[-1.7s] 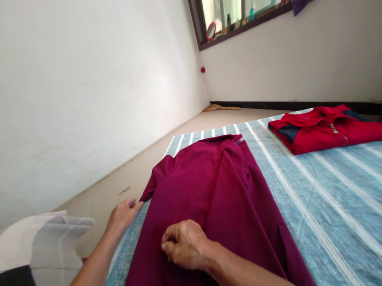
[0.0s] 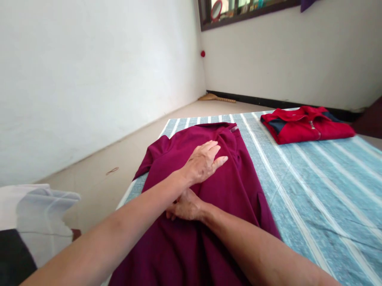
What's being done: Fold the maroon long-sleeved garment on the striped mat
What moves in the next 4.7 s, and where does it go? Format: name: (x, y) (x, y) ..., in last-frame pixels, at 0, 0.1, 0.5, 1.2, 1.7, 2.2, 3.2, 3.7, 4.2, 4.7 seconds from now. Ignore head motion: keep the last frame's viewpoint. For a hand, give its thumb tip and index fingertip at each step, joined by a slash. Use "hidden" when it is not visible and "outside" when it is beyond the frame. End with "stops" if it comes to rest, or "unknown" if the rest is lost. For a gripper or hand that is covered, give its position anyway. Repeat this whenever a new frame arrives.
maroon long-sleeved garment: (197, 187) (198, 189) (197, 199) (200, 198) (203, 204) (203, 207) (203, 220) (204, 219) (202, 223) (200, 219)
left hand: (226, 160)/(222, 150) (221, 180)/(220, 163) outside/(237, 261) outside/(240, 259) outside/(242, 264) outside/(244, 270) outside outside outside outside

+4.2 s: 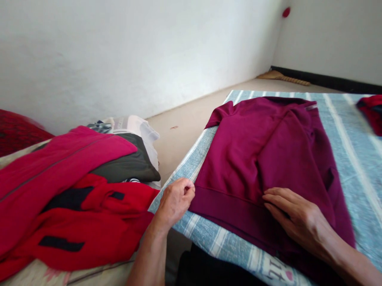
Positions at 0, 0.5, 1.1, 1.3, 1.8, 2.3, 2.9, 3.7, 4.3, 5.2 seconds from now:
maroon long-sleeved garment: (266, 154) (265, 151) (266, 154) (262, 156) (261, 156) (260, 156) (262, 156) (263, 154) (261, 154) (255, 151)
left hand: (190, 188)/(192, 193) (182, 180)/(184, 178) (197, 183)/(195, 181) (197, 183)/(195, 180) (199, 186)/(194, 183) (200, 185)/(196, 182) (198, 186)/(194, 180) (240, 195)/(239, 184) (262, 215)/(261, 193) (246, 198)/(253, 185)
right hand: (269, 204)/(261, 200) (270, 202)/(262, 200) (274, 236)/(264, 233) (283, 243)/(263, 228) (281, 244)/(267, 230) (276, 242)/(261, 228) (267, 252)/(254, 235) (275, 254)/(264, 246) (296, 233)/(283, 218) (264, 206)/(264, 182)

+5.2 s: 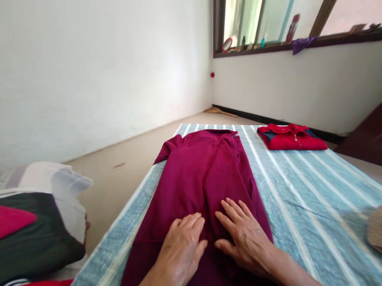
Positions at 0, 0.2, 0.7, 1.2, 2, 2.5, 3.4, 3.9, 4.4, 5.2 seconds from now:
maroon long-sleeved garment: (203, 184) (202, 185) (198, 181) (197, 172) stops
left hand: (201, 240)/(207, 221) (207, 223)/(211, 210) (246, 172)/(244, 168) (235, 169)/(234, 164) (236, 173)/(233, 165) (237, 171)/(233, 165) (239, 175)/(234, 165) stops
right hand: (217, 241)/(214, 214) (216, 242)/(213, 215) (213, 234)/(212, 213) (229, 172)/(227, 178) (219, 141)/(221, 141) (221, 138)/(222, 139) (224, 138)/(222, 138) (222, 139)/(221, 139) (219, 137)/(221, 137) (223, 139)/(219, 138)

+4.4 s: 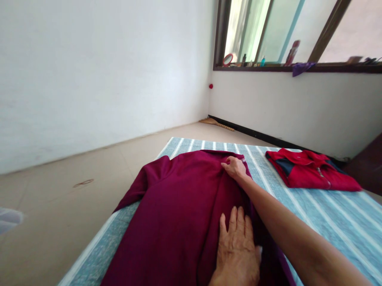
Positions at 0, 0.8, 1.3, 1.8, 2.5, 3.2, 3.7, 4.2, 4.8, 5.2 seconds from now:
maroon long-sleeved garment: (190, 217) (191, 218) (190, 218) (190, 219) (194, 229) stops
left hand: (264, 245)/(249, 218) (264, 245)/(249, 217) (264, 245)/(249, 217) (263, 245)/(249, 216) (248, 240)/(249, 215) (247, 238)/(246, 212) (244, 227)/(244, 210) (243, 226)/(244, 210) (242, 226)/(244, 211) (241, 224)/(242, 210)
right hand: (224, 163)/(226, 163) (228, 166)/(223, 163) (226, 168)/(223, 169) (224, 180)/(222, 181) (248, 237)/(238, 224) (244, 235)/(234, 224) (245, 238)/(237, 225) (244, 238)/(239, 223) stops

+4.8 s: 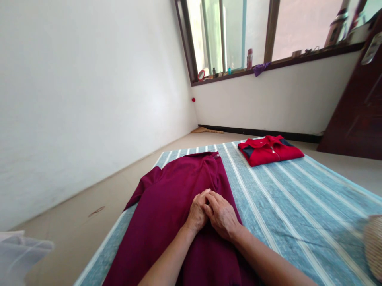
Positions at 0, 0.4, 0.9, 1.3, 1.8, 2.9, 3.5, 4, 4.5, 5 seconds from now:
maroon long-sleeved garment: (182, 215) (182, 215) (182, 215) (182, 209) (182, 205) (182, 206) (181, 207) (178, 210) (182, 205) (182, 203)
left hand: (211, 201)/(213, 192) (211, 201)/(213, 192) (205, 195)/(209, 190) (212, 177)/(216, 176) (220, 172)/(221, 172) (222, 173)/(224, 176) (181, 163)/(180, 166) (135, 198)/(136, 200) (210, 169)/(209, 174) (220, 173)/(220, 175)
right hand: (206, 206)/(202, 199) (206, 205)/(203, 199) (206, 205)/(204, 202) (205, 210)/(206, 210) (206, 210)/(204, 208) (204, 209)/(202, 207) (204, 209)/(204, 210) (203, 211)/(204, 212) (204, 210)/(204, 210) (203, 209)/(204, 208)

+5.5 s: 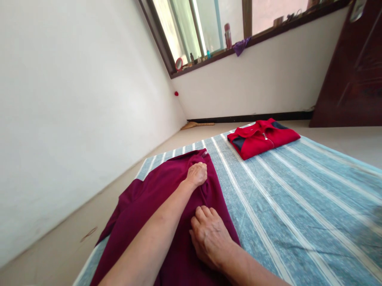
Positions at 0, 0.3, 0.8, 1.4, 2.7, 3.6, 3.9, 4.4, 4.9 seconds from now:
maroon long-sleeved garment: (170, 219) (170, 222) (169, 227) (171, 219) (170, 230) (168, 239) stops
left hand: (206, 170)/(205, 172) (182, 171)/(182, 174) (116, 211)/(120, 214) (196, 169)/(199, 169) (211, 176)/(203, 171) (206, 190)/(203, 182) stops
right hand: (191, 230)/(193, 227) (192, 230)/(193, 231) (193, 232)/(193, 234) (193, 231)/(192, 228) (197, 232)/(195, 235) (197, 231)/(195, 235) (196, 231)/(195, 235) (198, 233)/(197, 239) (197, 235)/(197, 239)

